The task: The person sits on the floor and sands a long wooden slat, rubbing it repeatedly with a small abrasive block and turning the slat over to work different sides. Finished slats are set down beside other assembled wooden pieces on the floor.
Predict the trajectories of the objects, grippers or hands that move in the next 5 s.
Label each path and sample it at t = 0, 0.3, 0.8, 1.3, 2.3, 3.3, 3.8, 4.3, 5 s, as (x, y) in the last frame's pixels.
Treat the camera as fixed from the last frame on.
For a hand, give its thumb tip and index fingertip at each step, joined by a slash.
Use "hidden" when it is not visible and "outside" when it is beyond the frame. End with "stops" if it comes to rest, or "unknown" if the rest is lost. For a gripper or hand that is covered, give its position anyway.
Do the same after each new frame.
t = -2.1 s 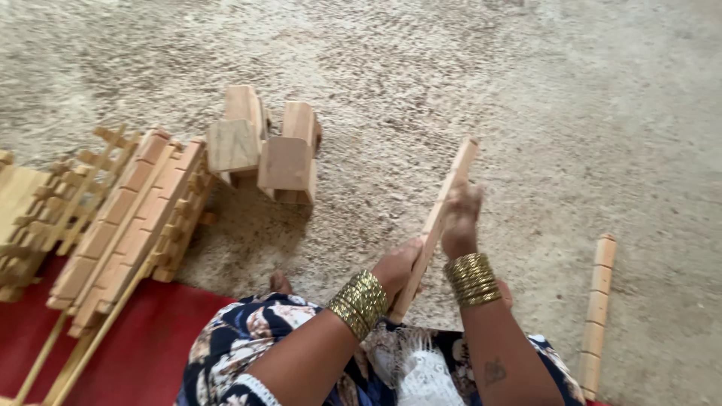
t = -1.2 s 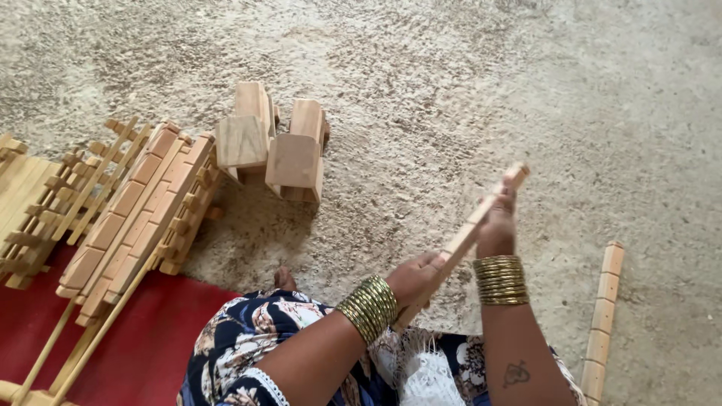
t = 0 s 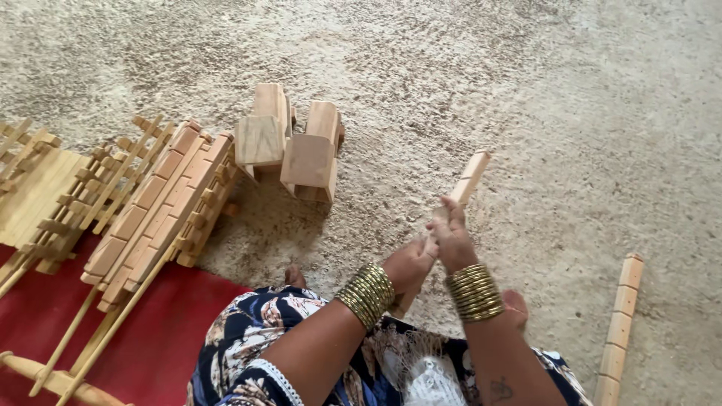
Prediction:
long notched wooden slat: (441, 229) (485, 268) (438, 213) (367, 159) (395, 180) (402, 204) (448, 245) (402, 203) (370, 182)
small piece of sandpaper: hidden (545, 212) (474, 225) (401, 239) (432, 213) (404, 220) hidden hidden (374, 233)
left hand: (436, 248)/(434, 252) (463, 313)/(465, 290) (432, 224)/(440, 236) (365, 177)/(385, 176) (392, 195)/(409, 201) (390, 200)/(412, 211) (447, 239)/(450, 248) (404, 216)/(402, 227) (370, 192)/(385, 195)
right hand: (439, 216)/(441, 196) (553, 207)/(570, 192) (428, 218)/(462, 192) (400, 247)/(413, 211) (439, 217)/(436, 207) (410, 234)/(399, 218) (464, 208)/(465, 190) (398, 230)/(391, 214) (387, 250)/(375, 238)

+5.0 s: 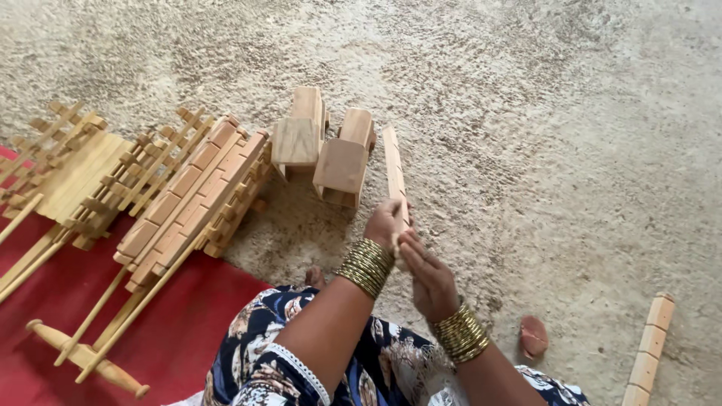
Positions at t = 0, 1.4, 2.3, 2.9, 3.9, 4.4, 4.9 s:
long notched wooden slat: (397, 192) (463, 233) (417, 202) (436, 227) (433, 221) (419, 197) (463, 219)
small piece of sandpaper: (398, 244) (469, 239) (406, 252) (429, 238) (426, 243) (396, 275) hidden
left hand: (396, 202)/(411, 207) (455, 239)/(460, 257) (413, 201)/(427, 207) (426, 227)/(437, 239) (429, 222)/(442, 224) (407, 203)/(429, 209) (449, 223)/(462, 242)
right hand: (410, 261)/(399, 248) (463, 229)/(465, 219) (416, 263)/(411, 247) (427, 242)/(429, 227) (417, 246)/(423, 234) (392, 283)/(395, 275) (446, 242)/(459, 223)

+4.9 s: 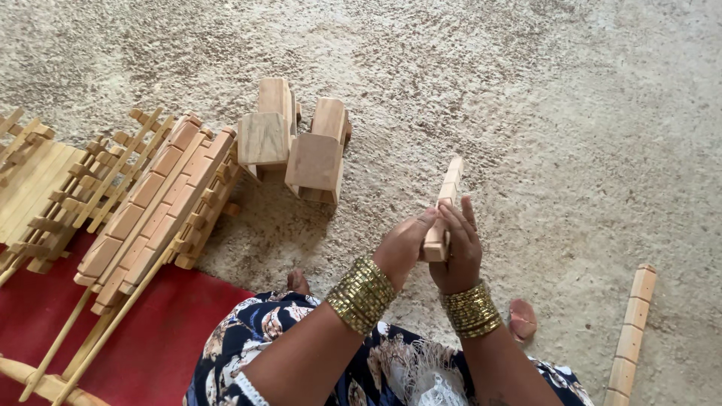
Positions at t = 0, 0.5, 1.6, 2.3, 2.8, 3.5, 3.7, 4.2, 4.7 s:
long notched wooden slat: (444, 205) (427, 225) (398, 220) (429, 267) (474, 295) (470, 264) (479, 263) (497, 258) (457, 236)
small piece of sandpaper: hidden hidden hidden hidden hidden hidden hidden (501, 247) (462, 252)
left hand: (430, 211)/(445, 229) (434, 222)/(440, 217) (382, 213)/(382, 203) (371, 261)/(392, 255) (394, 321)/(432, 287) (410, 310)/(434, 265) (408, 306)/(436, 266) (424, 286)/(448, 262) (404, 285)/(421, 248)
right hand: (428, 232)/(440, 210) (449, 240)/(437, 211) (434, 231)/(441, 222) (491, 242)/(504, 235) (553, 271)/(549, 259) (477, 265)/(467, 251) (480, 266)/(471, 253) (495, 268)/(488, 252) (471, 263)/(459, 247)

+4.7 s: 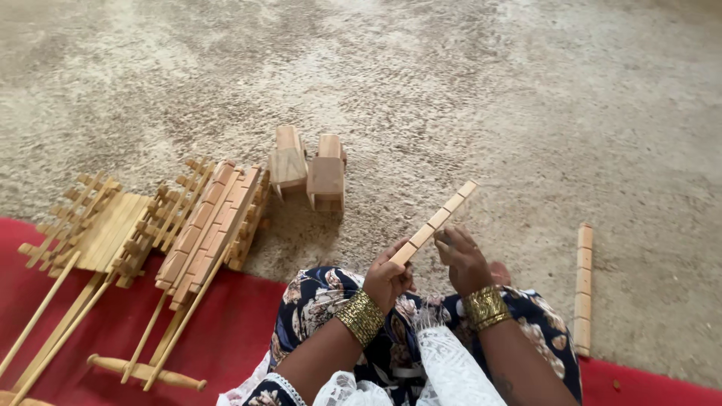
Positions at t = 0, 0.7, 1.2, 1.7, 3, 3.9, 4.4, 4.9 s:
long notched wooden slat: (434, 223) (429, 218) (433, 211) (445, 210) (451, 236) (439, 214) (433, 212) (432, 214)
small piece of sandpaper: (441, 236) (422, 237) (423, 224) (434, 219) hidden (429, 223) stops
left hand: (401, 266)/(410, 240) (402, 256)/(410, 246) (403, 248)/(411, 233) (410, 241)/(420, 226) (418, 260)/(423, 250) (409, 247)/(412, 240) stops
right hand: (449, 243)/(438, 232) (428, 252)/(416, 238) (429, 238)/(418, 226) (439, 233)/(429, 220) (440, 229)/(431, 213) (438, 232)/(427, 216) stops

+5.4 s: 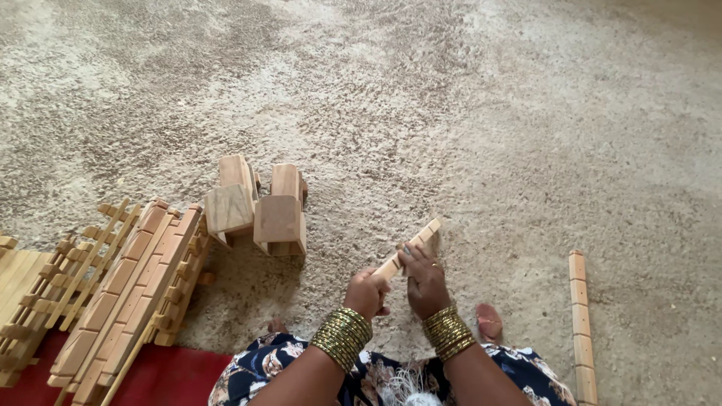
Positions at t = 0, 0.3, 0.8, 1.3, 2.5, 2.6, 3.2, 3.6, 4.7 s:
long notched wooden slat: (406, 251) (413, 259) (405, 255) (409, 260) (409, 258) (417, 261) (416, 263) (404, 257) (391, 253)
small piece of sandpaper: (402, 253) (415, 265) hidden hidden (392, 258) hidden hidden hidden hidden
left hand: (385, 285)/(388, 273) (391, 288)/(392, 275) (378, 258)/(380, 256) (375, 272)/(387, 267) (375, 263)/(375, 260) (388, 273)/(387, 268) (385, 281)/(390, 270) (368, 258)/(369, 257) (362, 245)/(362, 250)

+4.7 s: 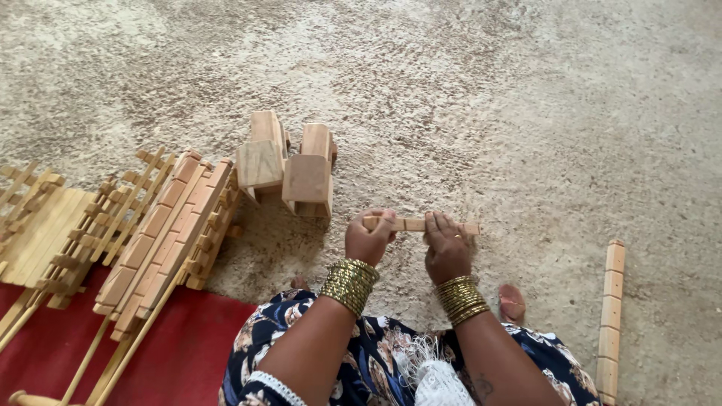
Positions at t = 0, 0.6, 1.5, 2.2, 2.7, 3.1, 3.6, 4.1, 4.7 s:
long notched wooden slat: (420, 224) (426, 228) (426, 229) (419, 235) (416, 230) (407, 230) stops
left hand: (390, 214)/(390, 218) (404, 223)/(396, 218) (401, 223)/(396, 216) (391, 217)/(390, 224) (387, 218)/(384, 215) (371, 225)/(361, 211) (366, 216)/(368, 221) (374, 206)/(372, 213) (361, 205)/(353, 202)
right hand: (430, 232)/(427, 215) (439, 233)/(432, 216) (437, 233)/(433, 218) (423, 236)/(418, 222) (440, 239)/(440, 220) (448, 246)/(445, 230) (444, 250)/(439, 228) (441, 244)/(442, 220) (439, 249)/(435, 221)

